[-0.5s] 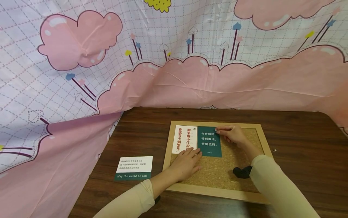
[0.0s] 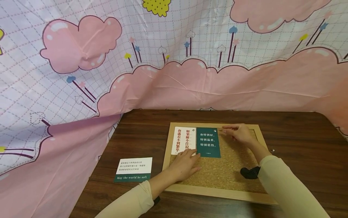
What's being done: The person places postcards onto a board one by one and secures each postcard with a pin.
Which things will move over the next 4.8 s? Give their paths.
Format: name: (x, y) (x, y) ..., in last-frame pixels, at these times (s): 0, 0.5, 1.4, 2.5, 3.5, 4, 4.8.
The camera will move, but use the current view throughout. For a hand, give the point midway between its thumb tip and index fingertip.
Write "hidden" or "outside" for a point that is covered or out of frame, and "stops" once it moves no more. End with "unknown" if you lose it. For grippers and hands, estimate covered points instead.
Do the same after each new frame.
left hand: (202, 160) (198, 156) (173, 141) (132, 156) (132, 162) stops
right hand: (224, 129) (232, 125) (238, 123) (251, 144) (261, 167) (260, 174) (260, 174)

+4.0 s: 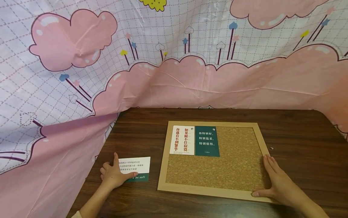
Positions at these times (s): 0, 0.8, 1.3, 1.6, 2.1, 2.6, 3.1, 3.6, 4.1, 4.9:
white postcard with green stripe: (131, 169) (131, 169) (133, 168) (135, 159) (149, 157) (165, 160) (173, 165) (178, 167) (185, 170) (188, 172)
left hand: (129, 162) (130, 163) (131, 161) (133, 154) (145, 151) (160, 152) (168, 157) (174, 159) (181, 161) (184, 163)

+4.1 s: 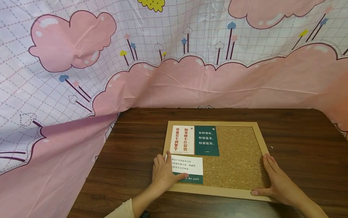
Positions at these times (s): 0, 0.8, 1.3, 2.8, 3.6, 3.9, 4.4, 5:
right hand: (258, 171) (258, 172) (258, 171) (258, 172) (258, 173) (258, 173) (259, 172) (281, 145)

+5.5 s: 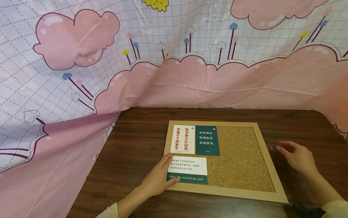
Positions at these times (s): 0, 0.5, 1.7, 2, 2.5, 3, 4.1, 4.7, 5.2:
small metal pin: (271, 148) (271, 148) (270, 147) (271, 147) (270, 146) (269, 145) (257, 135) (240, 132) (220, 142)
right hand: (277, 144) (273, 146) (273, 147) (273, 147) (273, 147) (273, 145) (260, 135) (243, 133) (223, 142)

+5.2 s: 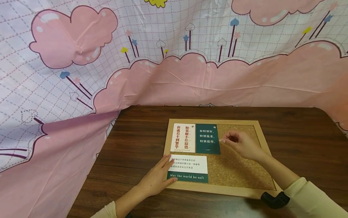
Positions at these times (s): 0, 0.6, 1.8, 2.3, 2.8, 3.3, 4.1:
small metal pin: (220, 140) (207, 151) (202, 159) stops
right hand: (223, 141) (211, 151) (205, 159) stops

